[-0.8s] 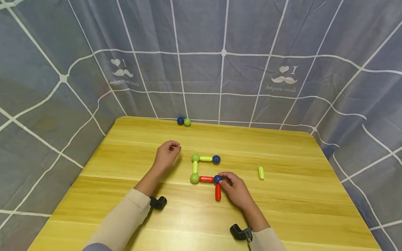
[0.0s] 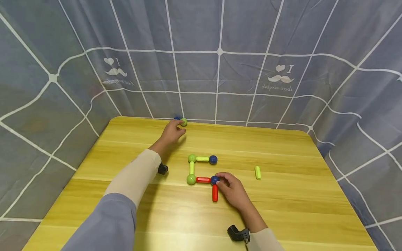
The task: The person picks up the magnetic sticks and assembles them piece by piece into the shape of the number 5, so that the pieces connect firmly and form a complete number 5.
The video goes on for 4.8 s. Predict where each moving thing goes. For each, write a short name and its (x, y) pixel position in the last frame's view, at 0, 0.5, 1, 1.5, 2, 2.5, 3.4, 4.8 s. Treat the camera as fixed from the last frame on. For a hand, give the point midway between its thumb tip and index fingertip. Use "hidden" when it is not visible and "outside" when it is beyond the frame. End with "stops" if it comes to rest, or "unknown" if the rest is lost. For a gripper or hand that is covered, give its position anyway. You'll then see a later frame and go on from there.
green magnetic ball: (184, 122) (184, 123) (187, 126) (187, 130) (184, 133) (182, 135) (178, 143) (195, 188)
left hand: (183, 126) (185, 124) (184, 126) (187, 129) (184, 132) (181, 135) (177, 142) (194, 190)

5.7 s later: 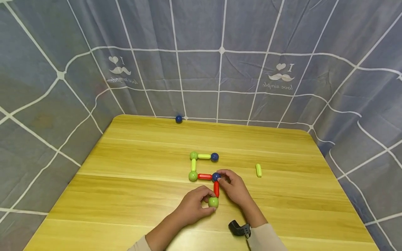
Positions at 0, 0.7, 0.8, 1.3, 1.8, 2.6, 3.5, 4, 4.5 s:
left hand: (214, 205) (215, 204) (216, 204) (218, 203) (215, 205) (215, 203) (190, 172) (191, 170) (193, 173)
right hand: (216, 177) (216, 177) (216, 177) (216, 177) (216, 177) (216, 177) (238, 167) (259, 165) (257, 168)

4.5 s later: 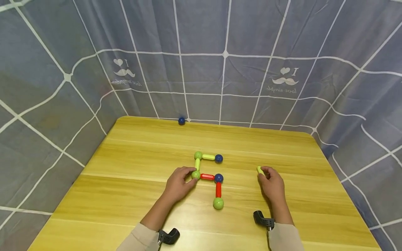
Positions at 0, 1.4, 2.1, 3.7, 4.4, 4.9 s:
yellow-green magnetic stick: (261, 172) (249, 172) (227, 180) (206, 199) stops
right hand: (259, 172) (247, 172) (225, 181) (203, 201) stops

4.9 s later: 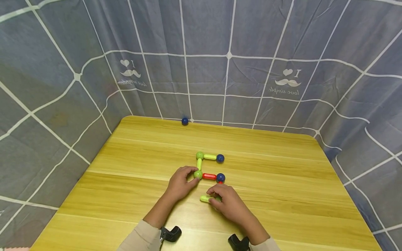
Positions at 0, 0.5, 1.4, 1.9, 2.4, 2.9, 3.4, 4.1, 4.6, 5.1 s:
left hand: (197, 175) (197, 175) (197, 175) (197, 175) (197, 175) (197, 175) (184, 162) (177, 137) (176, 130) (182, 121)
right hand: (205, 199) (208, 196) (216, 202) (217, 202) stops

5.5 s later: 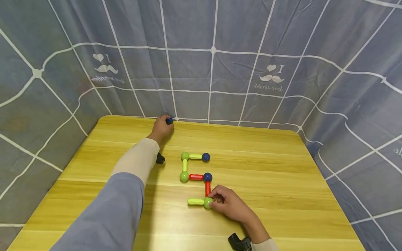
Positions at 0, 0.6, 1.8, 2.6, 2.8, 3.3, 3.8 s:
blue magnetic ball: (169, 121) (169, 127) (164, 142) (165, 169) (170, 182) (179, 199) (179, 201)
left hand: (169, 121) (170, 128) (165, 141) (167, 170) (171, 182) (181, 199) (181, 201)

